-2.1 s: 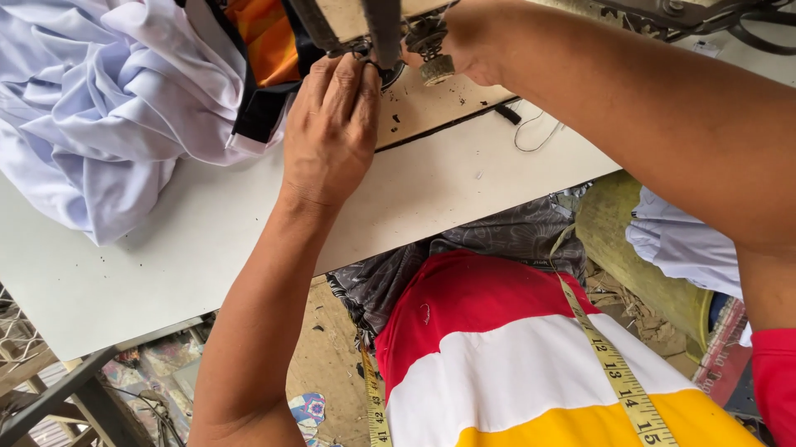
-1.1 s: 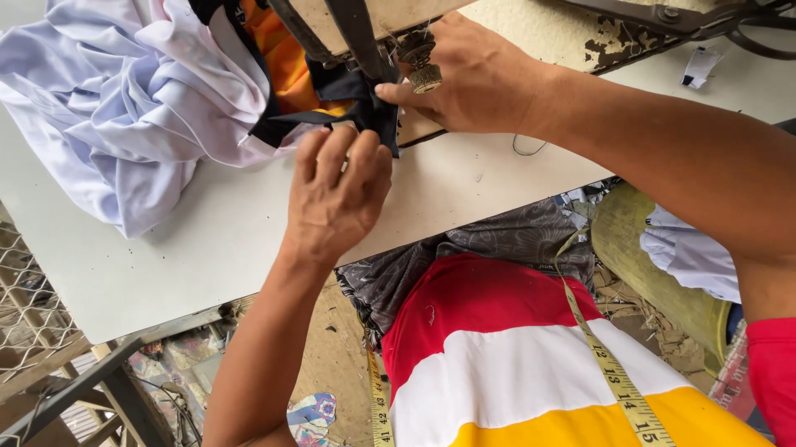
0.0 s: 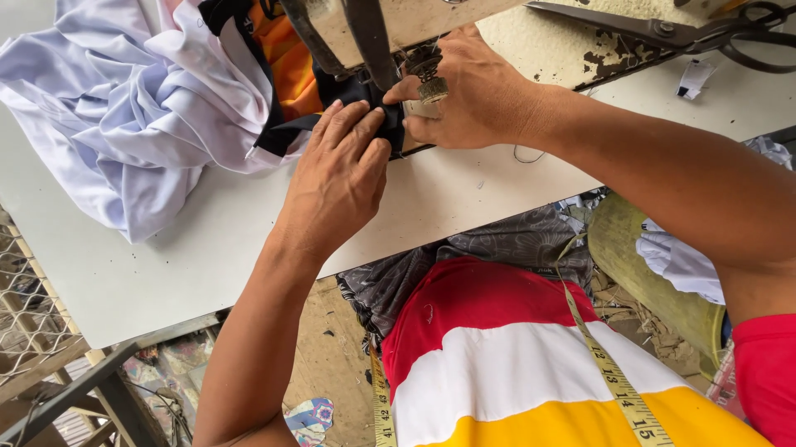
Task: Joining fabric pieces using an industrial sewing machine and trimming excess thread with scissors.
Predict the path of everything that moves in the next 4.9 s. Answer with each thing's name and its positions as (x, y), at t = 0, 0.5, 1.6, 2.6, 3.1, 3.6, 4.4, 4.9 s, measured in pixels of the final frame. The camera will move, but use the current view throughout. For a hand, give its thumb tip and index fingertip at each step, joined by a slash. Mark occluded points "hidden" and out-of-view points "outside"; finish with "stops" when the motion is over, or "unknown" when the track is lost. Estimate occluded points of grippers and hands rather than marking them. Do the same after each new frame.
pale lavender shirt with black collar and orange panel: (177, 104) (172, 107) (192, 101) (201, 88) (201, 89) (198, 88) (191, 95) (199, 91)
left hand: (378, 152)/(378, 152) (368, 149)/(371, 157) (380, 144)/(381, 147) (379, 103)/(380, 103) (377, 104)/(377, 105) (373, 97)/(373, 110) (377, 81)/(374, 77) (384, 115)/(397, 108)
right hand: (409, 114)/(390, 102) (394, 90)/(417, 94) (416, 136)/(406, 131) (424, 115)/(438, 114) (439, 112)/(447, 113) (441, 97)/(433, 102) (419, 110)/(394, 113) (445, 106)/(419, 108)

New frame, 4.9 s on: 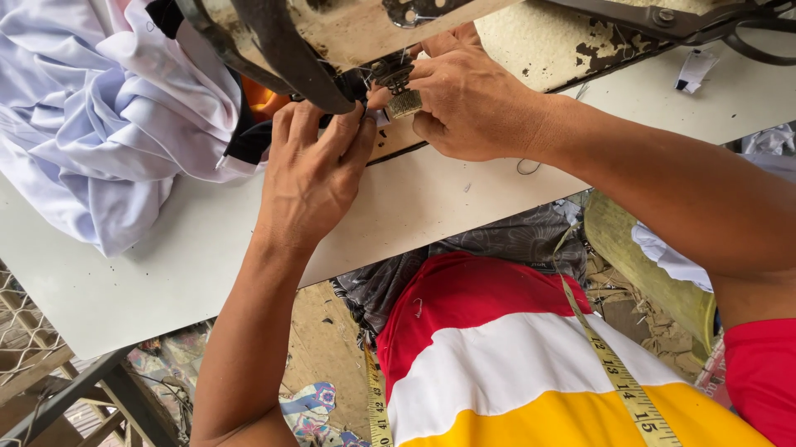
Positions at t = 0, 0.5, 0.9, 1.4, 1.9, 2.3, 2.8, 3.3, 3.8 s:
left hand: (356, 122)/(369, 116) (350, 132)/(365, 116) (347, 132)/(356, 113) (340, 135)/(360, 115) (323, 124)/(340, 113) (288, 112)/(299, 123) (284, 135)/(278, 97) (280, 148)/(286, 138) (285, 139)/(302, 131)
right hand: (423, 108)/(395, 110) (417, 123)/(374, 123) (418, 126)/(378, 122) (415, 124)/(382, 129) (415, 121)/(376, 123) (418, 124)/(381, 123) stops

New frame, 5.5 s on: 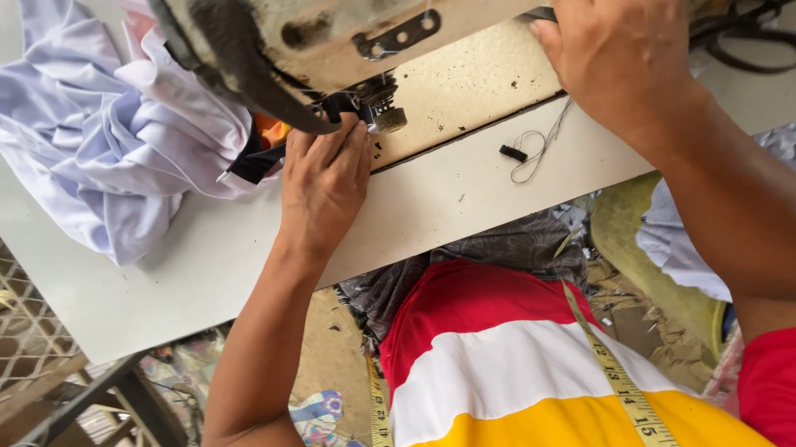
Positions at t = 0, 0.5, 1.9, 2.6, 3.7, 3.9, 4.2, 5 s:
pale lavender shirt with black collar and orange panel: (155, 122) (141, 151) (135, 137) (137, 133) (149, 130) (141, 137) stops
large black tailor's scissors: (696, 30) (560, 90) (549, 78) (539, 66) (621, 36) (591, 37) stops
right hand: (541, 33)/(568, 4) (428, 110)/(460, 110) (414, 124)/(435, 106) (417, 96)/(437, 107) (523, 17)/(537, 55) (440, 52)/(492, 81) (381, 139)/(370, 130) (391, 176)/(381, 138)

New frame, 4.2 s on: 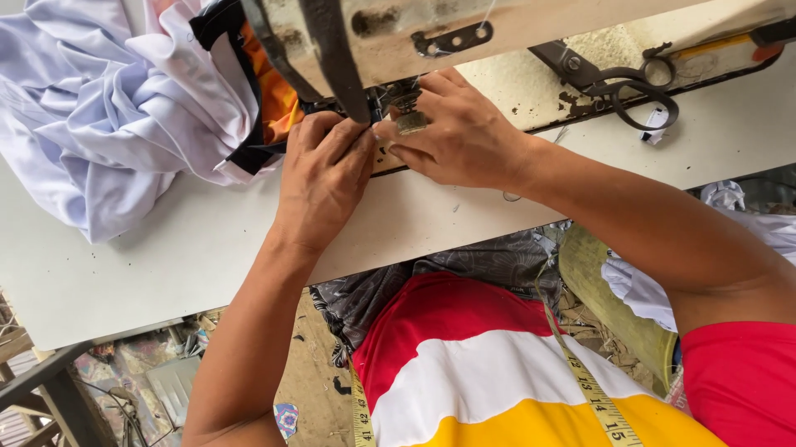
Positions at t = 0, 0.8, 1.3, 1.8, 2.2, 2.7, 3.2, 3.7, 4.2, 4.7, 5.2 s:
left hand: (373, 135)/(372, 131) (373, 138)/(371, 139) (373, 138)/(372, 140) (368, 146)/(369, 141) (368, 154)/(369, 139) (372, 145)/(367, 141) (361, 128)/(352, 128) (354, 122)/(348, 106) (347, 137)/(343, 115) (366, 135)/(364, 121) (376, 144)/(370, 131)
right hand: (387, 143)/(378, 134) (391, 180)/(387, 143) (399, 177)/(385, 142) (396, 175)/(381, 146) (408, 183)/(384, 145) (407, 209)/(381, 138) (406, 211)/(382, 139) (407, 210)/(377, 139) (408, 210)/(376, 138) (407, 209)/(380, 140) (408, 208)/(393, 142)

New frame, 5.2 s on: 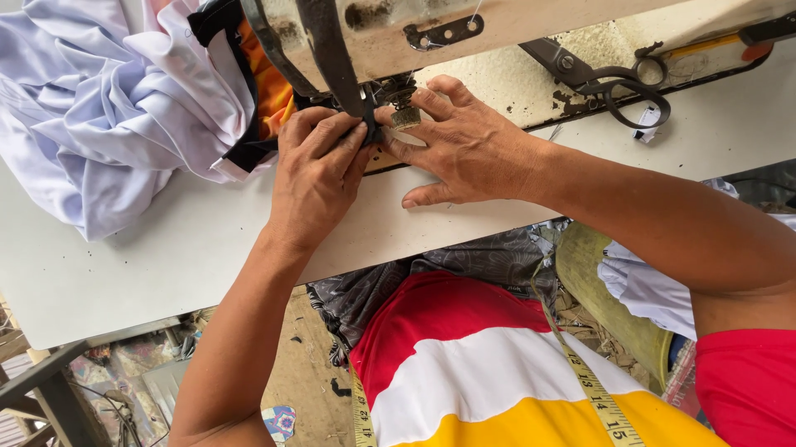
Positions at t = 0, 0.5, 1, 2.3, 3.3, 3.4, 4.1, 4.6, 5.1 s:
pale lavender shirt with black collar and orange panel: (152, 104) (150, 101) (152, 99) (155, 99) (184, 111) (188, 111) (177, 105) (194, 107) (177, 110)
left hand: (372, 140)/(366, 128) (368, 139)/(367, 122) (360, 129)/(359, 121) (355, 134)/(344, 122) (338, 155)/(362, 128) (333, 160)/(362, 128) (326, 153)/(363, 122) (324, 144)/(359, 122) (324, 132)/(362, 106)
right hand: (404, 205)/(390, 139) (403, 205)/(377, 135) (403, 206)/(380, 134) (409, 205)/(387, 139) (405, 213)/(387, 142) (404, 214)/(386, 143) (395, 199)/(387, 130) (394, 191)/(385, 126) (393, 174)/(376, 117)

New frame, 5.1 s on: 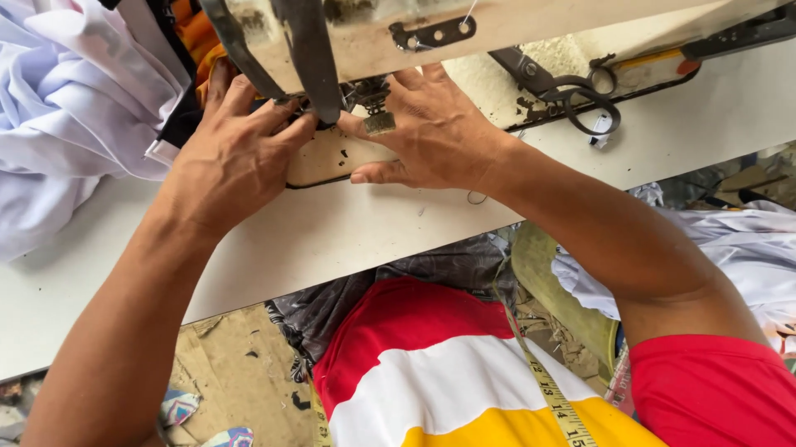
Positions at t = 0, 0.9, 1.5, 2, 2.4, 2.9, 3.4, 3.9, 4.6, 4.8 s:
pale lavender shirt with black collar and orange panel: (97, 106) (72, 97) (59, 98) (57, 98) (52, 95) (93, 105) (100, 105) (57, 101) outside outside
left hand: (279, 133)/(322, 105) (284, 130)/(325, 107) (324, 118)/(320, 108) (314, 112)/(315, 107) (319, 128)/(319, 114) (326, 138)/(329, 108) (326, 128)/(318, 94) (314, 110)/(308, 79) (143, 157)/(172, 113) (214, 238)/(251, 234)
right hand: (357, 178)/(337, 117) (345, 175)/(332, 118) (353, 142)/(344, 125) (343, 155)/(345, 115) (349, 150)/(346, 117) (350, 141)/(351, 107) (381, 145)/(402, 97) (555, 126)/(582, 86) (608, 104)/(586, 60) (581, 146)/(605, 129)

